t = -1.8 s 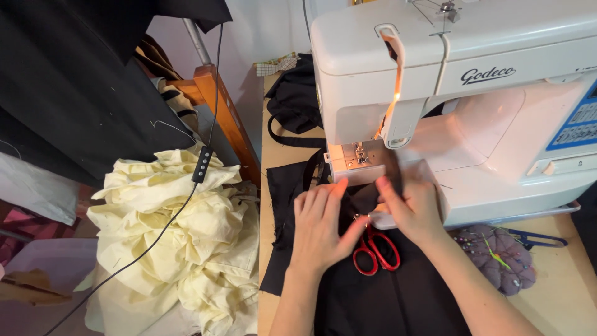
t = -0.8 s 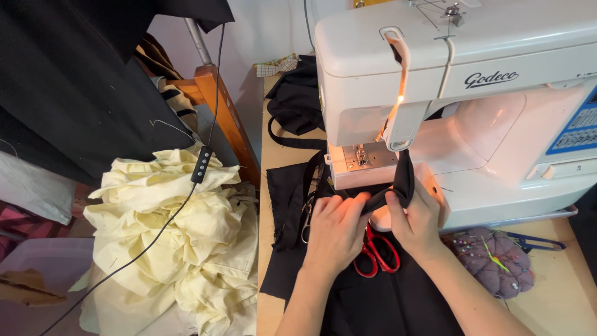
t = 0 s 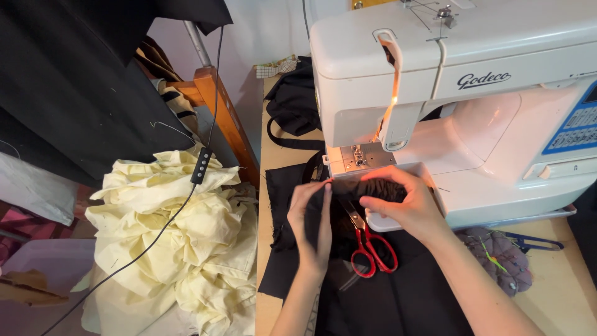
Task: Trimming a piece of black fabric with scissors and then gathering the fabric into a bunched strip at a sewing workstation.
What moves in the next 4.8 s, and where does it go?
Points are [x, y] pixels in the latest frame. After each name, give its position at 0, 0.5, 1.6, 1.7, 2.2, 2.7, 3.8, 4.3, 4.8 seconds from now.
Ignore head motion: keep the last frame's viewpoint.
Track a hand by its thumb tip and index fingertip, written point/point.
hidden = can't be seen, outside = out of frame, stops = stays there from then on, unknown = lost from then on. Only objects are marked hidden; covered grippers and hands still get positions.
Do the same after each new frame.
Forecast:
long black fabric tube strip: [354, 189] [347, 190] [377, 194] [371, 191] [345, 184] [328, 185] stops
left hand: [330, 186]/[330, 182] [315, 178]/[327, 174] [361, 189]/[324, 175] [345, 185]/[342, 189] [321, 178]/[327, 181] [295, 181]/[302, 182] [308, 181]/[310, 171] [323, 180]/[321, 170] [336, 186]/[336, 184]
right hand: [361, 201]/[364, 180] [366, 199]/[374, 190] [365, 194]/[366, 190] [367, 192]/[369, 189] [381, 188]/[389, 186] [378, 190]/[382, 164] [366, 208]/[376, 193] [366, 194]/[368, 178] [359, 204]/[368, 189]

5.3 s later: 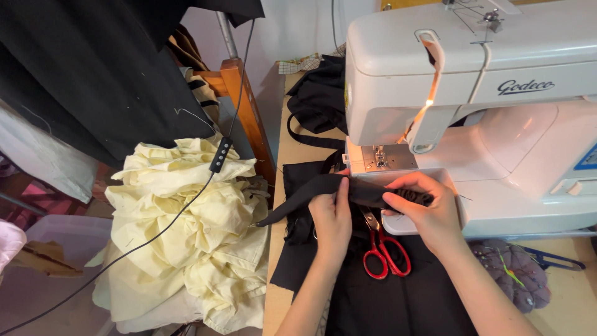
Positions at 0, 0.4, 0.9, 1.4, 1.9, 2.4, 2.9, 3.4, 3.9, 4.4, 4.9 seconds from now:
long black fabric tube strip: [351, 188] [342, 189] [336, 181] [334, 182] [333, 181] [334, 176] [332, 179] [324, 177] [331, 175] [321, 173] [323, 174]
left hand: [347, 181]/[349, 178] [306, 181]/[311, 177] [349, 180]/[361, 186] [345, 180]/[344, 173] [323, 180]/[327, 173] [353, 186]/[354, 187] [346, 181]/[345, 169] [331, 184]/[325, 169] [349, 182]/[348, 167] [315, 177]/[314, 163] [348, 183]/[342, 166]
right hand: [383, 196]/[390, 188] [393, 204]/[399, 198] [386, 197]/[392, 188] [384, 203]/[390, 196] [396, 201]/[401, 194] [383, 201]/[392, 193] [384, 204]/[389, 195] [392, 205]/[396, 193] [386, 197]/[397, 182] [397, 203]/[402, 192] [388, 197]/[394, 181]

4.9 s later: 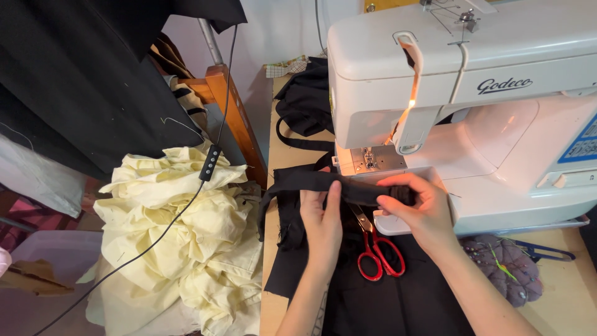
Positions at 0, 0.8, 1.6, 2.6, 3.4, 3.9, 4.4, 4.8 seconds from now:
long black fabric tube strip: [312, 179] [310, 167] [300, 171] [293, 172] [294, 159] [283, 173] [282, 167] [267, 172]
left hand: [338, 187]/[331, 170] [347, 186]/[337, 182] [318, 181]/[323, 189] [322, 186]/[317, 171] [353, 185]/[353, 188] [312, 179]/[310, 166] [366, 196]/[358, 190] [318, 183]/[319, 172]
right hand: [378, 199]/[383, 182] [389, 198]/[395, 186] [385, 212]/[390, 201] [381, 203]/[386, 196] [367, 211]/[374, 200] [383, 203]/[390, 194] [365, 207]/[367, 188] [379, 202]/[382, 191]

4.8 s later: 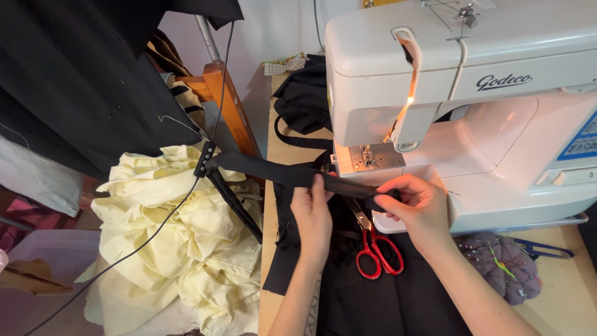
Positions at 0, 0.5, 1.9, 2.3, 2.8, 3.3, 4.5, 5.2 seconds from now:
long black fabric tube strip: [266, 169] [262, 151] [245, 156] [235, 154] [240, 150] [239, 162] [271, 139] [340, 191]
left hand: [317, 180]/[318, 170] [344, 183]/[342, 180] [317, 180]/[312, 167] [292, 180]/[300, 174] [311, 176]/[304, 163] [323, 182]/[314, 166] [304, 181]/[304, 171] [323, 183]/[312, 175]
right hand: [379, 199]/[381, 189] [366, 200]/[366, 183] [379, 195]/[386, 191] [386, 189]/[396, 184] [377, 196]/[380, 185] [376, 198]/[379, 192] [361, 229]/[367, 233] [391, 212]/[385, 222]

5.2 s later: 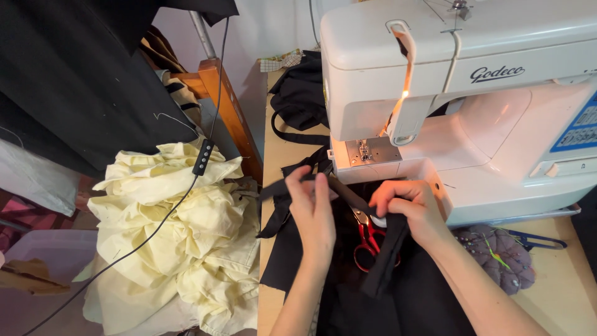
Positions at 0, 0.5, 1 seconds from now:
long black fabric tube strip: [336, 186] [342, 189] [363, 192]
left hand: [319, 177]/[308, 170] [318, 193]/[339, 184] [371, 227]/[367, 228]
right hand: [386, 205]/[381, 215] [370, 199]/[356, 184] [392, 174]/[359, 198]

